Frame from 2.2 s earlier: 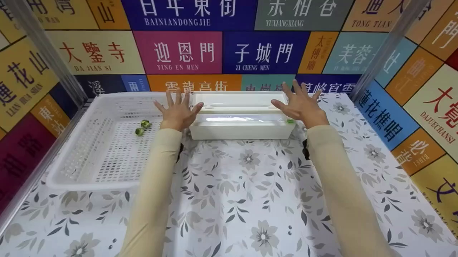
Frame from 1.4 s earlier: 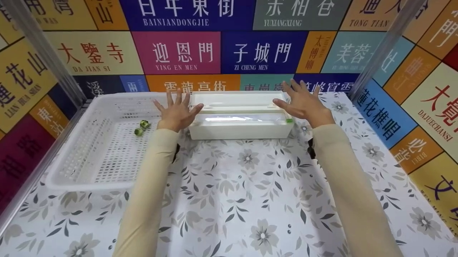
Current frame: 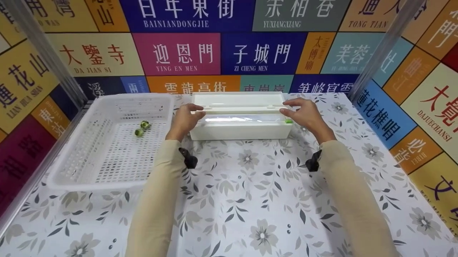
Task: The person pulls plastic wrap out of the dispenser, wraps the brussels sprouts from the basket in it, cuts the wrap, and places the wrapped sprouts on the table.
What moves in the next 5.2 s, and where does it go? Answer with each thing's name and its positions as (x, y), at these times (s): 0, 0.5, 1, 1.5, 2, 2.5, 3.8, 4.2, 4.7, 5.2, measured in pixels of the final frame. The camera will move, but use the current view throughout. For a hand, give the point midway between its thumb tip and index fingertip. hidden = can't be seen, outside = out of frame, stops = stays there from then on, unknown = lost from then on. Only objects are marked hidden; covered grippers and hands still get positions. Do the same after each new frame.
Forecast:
clear plastic wrap sheet: (240, 119) (240, 119) (240, 120) (240, 119) (240, 119) (240, 118) (240, 115) (240, 114) (240, 112) (240, 109)
left hand: (209, 108) (205, 118) (204, 117) (201, 114) (204, 117) (202, 118) (201, 103) (202, 100) (202, 96) (201, 93)
right hand: (286, 104) (286, 113) (286, 116) (286, 114) (286, 112) (287, 113) (289, 103) (289, 100) (290, 96) (290, 95)

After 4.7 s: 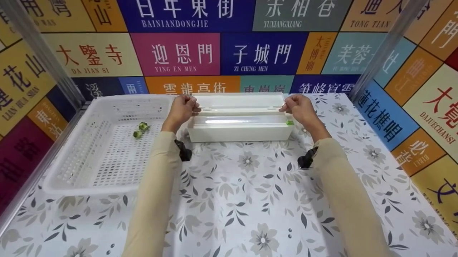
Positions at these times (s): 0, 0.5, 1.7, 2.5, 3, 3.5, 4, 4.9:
clear plastic wrap sheet: (240, 114) (240, 111) (240, 107) (240, 102) (240, 99) (239, 95) (241, 89) (243, 86)
left hand: (201, 98) (200, 94) (199, 87) (196, 79) (195, 74) (193, 67) (194, 55) (194, 51)
right hand: (290, 98) (291, 96) (290, 90) (292, 79) (293, 74) (296, 65) (301, 56) (307, 51)

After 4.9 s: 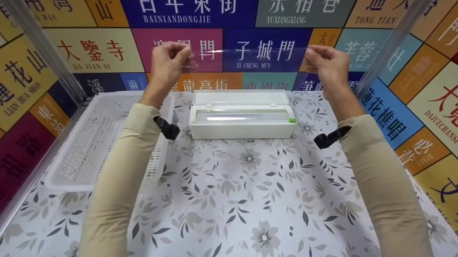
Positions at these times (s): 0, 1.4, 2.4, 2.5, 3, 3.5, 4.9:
clear plastic wrap sheet: (245, 83) (248, 103) (246, 131) (247, 134) (245, 147) (245, 152) (244, 153)
left hand: (196, 47) (197, 94) (201, 139) (202, 145) (204, 166) (205, 177) (206, 183)
right hand: (311, 47) (316, 85) (310, 133) (309, 140) (304, 162) (299, 175) (296, 176)

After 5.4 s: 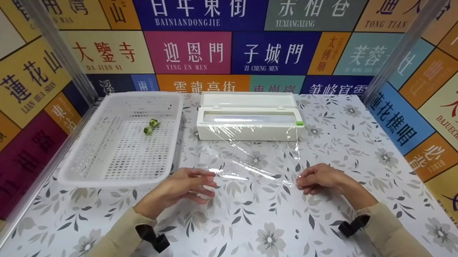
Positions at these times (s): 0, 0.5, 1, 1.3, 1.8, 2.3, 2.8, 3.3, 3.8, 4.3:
green brussels sprout: (148, 131) (148, 131) (148, 131) (148, 131) (148, 131) (148, 131) (148, 131) (147, 131) (147, 129) (145, 114)
left hand: (217, 174) (197, 133) (175, 105) (167, 97) (152, 94) (146, 104) (144, 114) (150, 124) (151, 124) (151, 109)

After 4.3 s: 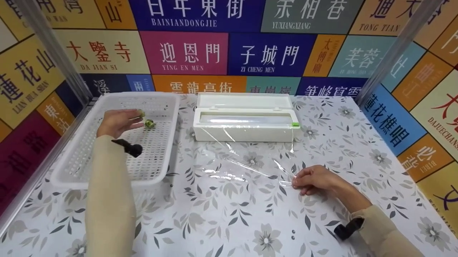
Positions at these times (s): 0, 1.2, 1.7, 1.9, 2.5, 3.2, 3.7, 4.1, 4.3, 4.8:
green brussels sprout: (141, 114) (181, 99) (204, 111) (213, 116) (239, 142) (248, 160) (248, 164) stops
left hand: (147, 110) (185, 95) (209, 107) (218, 112) (243, 137) (252, 156) (251, 160) stops

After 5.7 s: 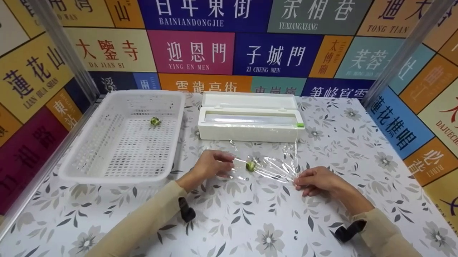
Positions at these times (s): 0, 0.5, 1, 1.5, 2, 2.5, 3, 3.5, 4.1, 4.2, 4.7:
left hand: (238, 160) (219, 169) (211, 174) (209, 173) (209, 171) (212, 172) (211, 168) (212, 164) (215, 168) (215, 167) (216, 159)
right hand: (299, 178) (299, 179) (299, 178) (301, 175) (296, 174) (296, 177) (298, 175) (297, 169) (297, 162) (298, 159) (298, 156)

